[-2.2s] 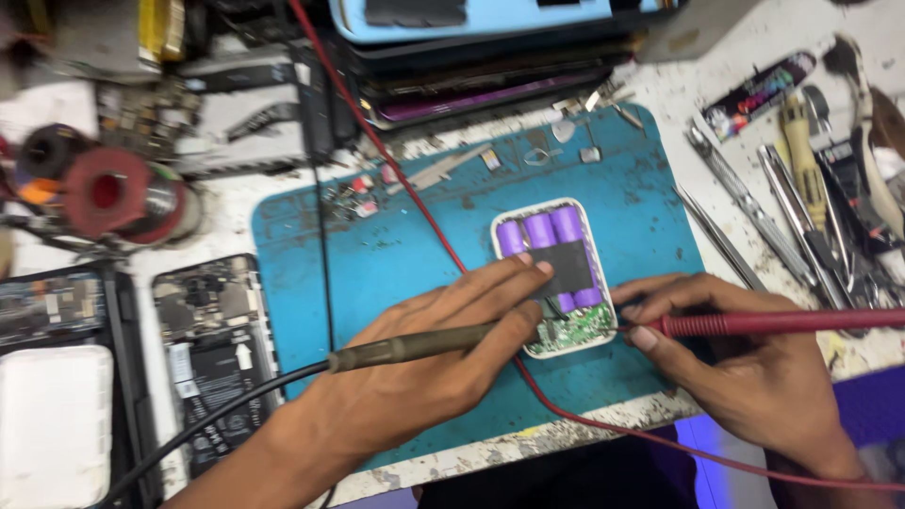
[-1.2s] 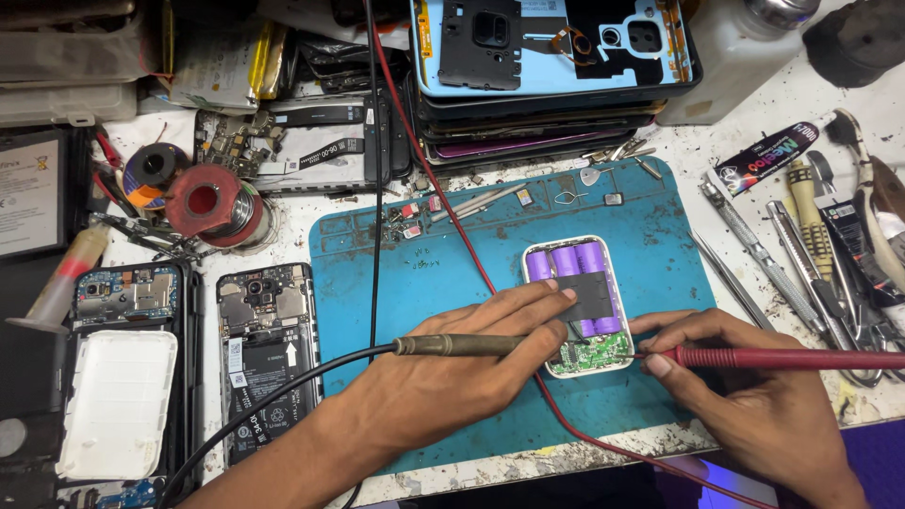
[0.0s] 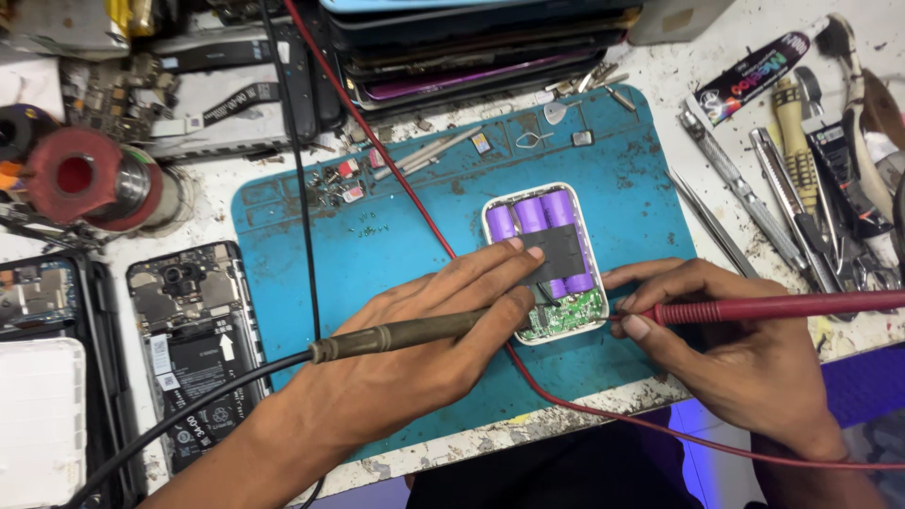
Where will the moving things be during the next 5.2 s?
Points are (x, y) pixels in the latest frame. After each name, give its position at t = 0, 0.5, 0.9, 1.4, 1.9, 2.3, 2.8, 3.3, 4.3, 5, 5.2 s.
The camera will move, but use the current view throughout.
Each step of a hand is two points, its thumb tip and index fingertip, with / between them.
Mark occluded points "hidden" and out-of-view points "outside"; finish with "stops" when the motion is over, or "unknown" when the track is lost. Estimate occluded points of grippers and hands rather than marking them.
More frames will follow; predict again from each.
olive-black multimeter probe: (410, 332) (431, 318) (433, 319) (408, 334) (403, 334) (403, 334) (401, 332) (423, 316) (422, 324) (409, 333) (410, 332)

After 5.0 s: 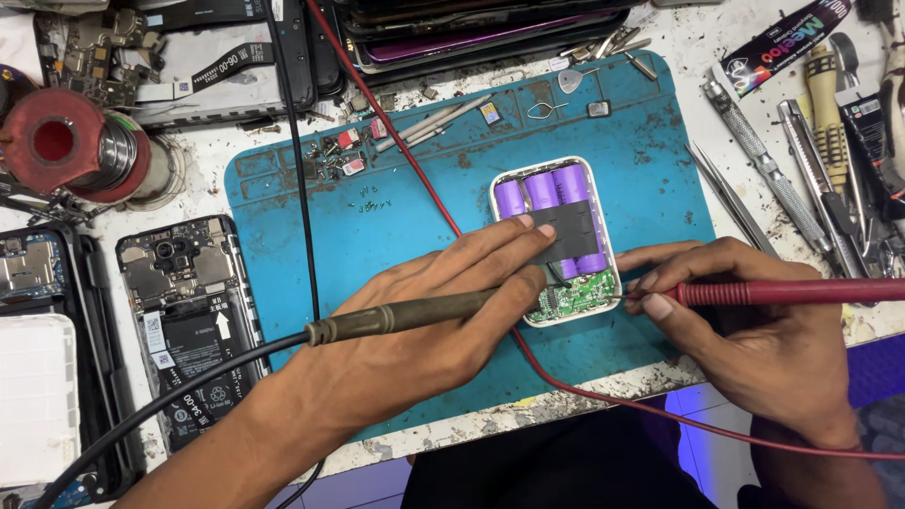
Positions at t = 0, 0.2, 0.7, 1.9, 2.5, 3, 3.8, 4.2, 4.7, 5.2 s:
olive-black multimeter probe: (413, 314) (414, 313) (429, 300) (434, 297) (414, 309) (413, 309) (438, 293) (438, 294) (436, 296) (413, 313)

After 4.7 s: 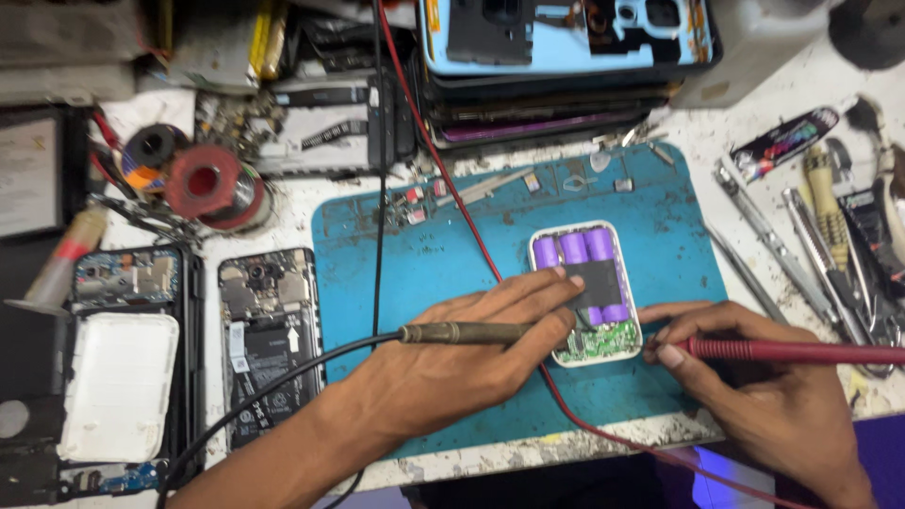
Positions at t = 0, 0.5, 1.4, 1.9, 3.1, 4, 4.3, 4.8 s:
olive-black multimeter probe: (477, 332) (455, 345) (458, 342) (474, 336) (471, 338) (463, 339) stops

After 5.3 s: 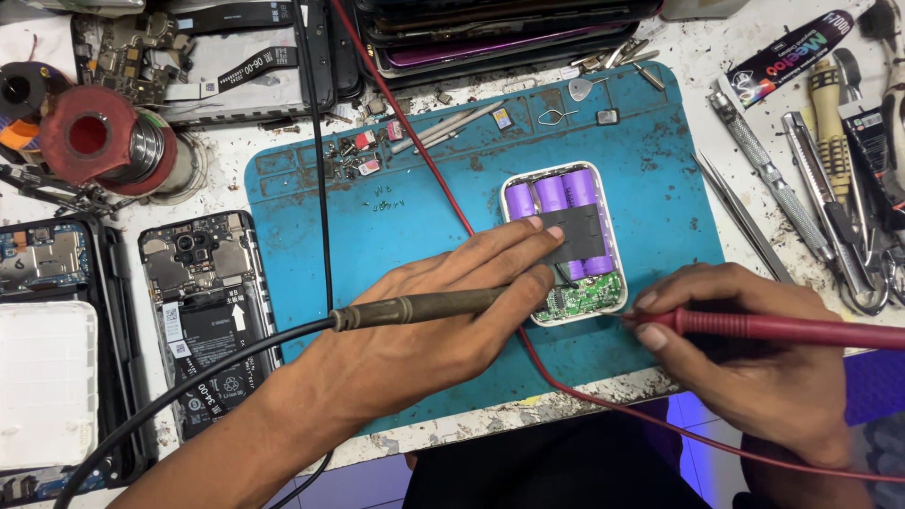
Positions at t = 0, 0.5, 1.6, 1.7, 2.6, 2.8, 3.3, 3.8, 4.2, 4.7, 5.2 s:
red multimeter probe: (781, 329) (752, 321) (751, 317) (751, 317) (753, 319) (752, 319) (751, 321) (751, 321) (745, 321) (759, 318) (755, 317)
right hand: (648, 333)/(650, 308) (614, 332)/(616, 311) (609, 327)/(609, 306) (609, 327)/(609, 306) (609, 327)/(610, 309) (610, 329)/(610, 308) (610, 329)/(612, 308) (610, 330)/(610, 309) (608, 330)/(610, 312) (617, 313)/(626, 292) (616, 312)/(621, 291)

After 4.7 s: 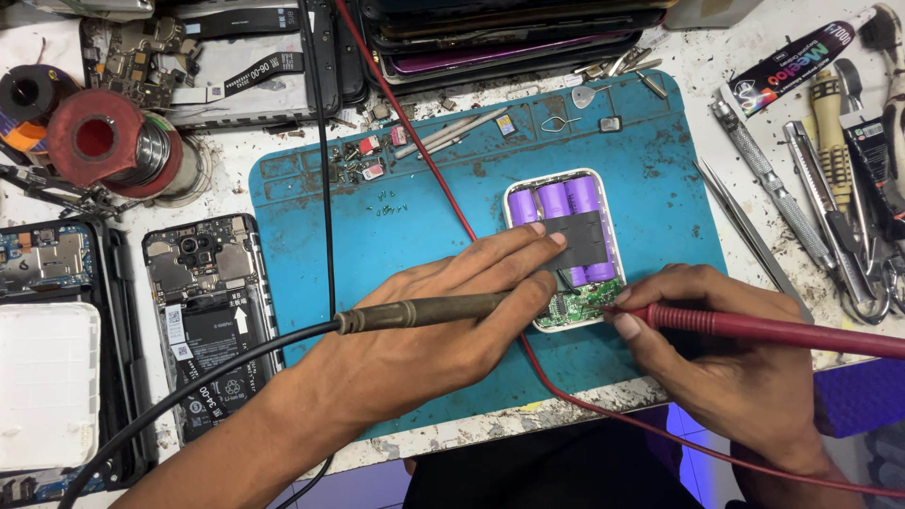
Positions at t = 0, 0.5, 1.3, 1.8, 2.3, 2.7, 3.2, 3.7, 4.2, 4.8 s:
red multimeter probe: (764, 329) (760, 328) (756, 327) (754, 326) (736, 310) (748, 318) stops
olive-black multimeter probe: (434, 308) (432, 308) (433, 308) (429, 309) (450, 290) (441, 302) (431, 309) (432, 309) (432, 308) (443, 298)
left hand: (506, 306)/(536, 274) (507, 306)/(534, 274) (506, 308)/(532, 273) (513, 307)/(537, 270) (517, 294)/(543, 255) (515, 297)/(540, 262) stops

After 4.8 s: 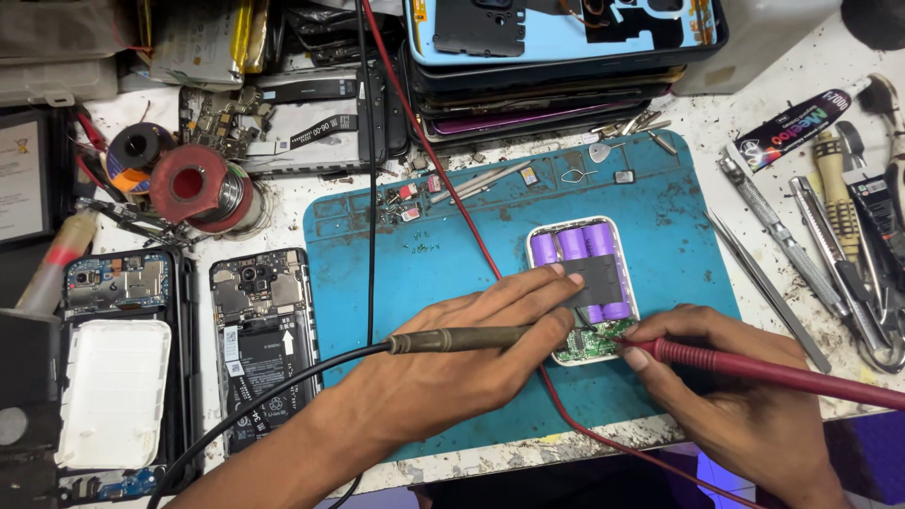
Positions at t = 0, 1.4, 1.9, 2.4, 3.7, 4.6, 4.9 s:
red multimeter probe: (764, 372) (777, 371) (773, 368) (767, 361) (779, 373) (789, 370) (789, 372)
olive-black multimeter probe: (468, 338) (451, 350) (452, 347) (470, 338) (455, 345) (453, 349) (446, 351)
right hand: (636, 358)/(635, 336) (637, 360)/(643, 340) (634, 360)/(639, 340) (636, 360)/(636, 335) (642, 360)/(645, 341) (653, 354)/(658, 337) (649, 355)/(656, 335)

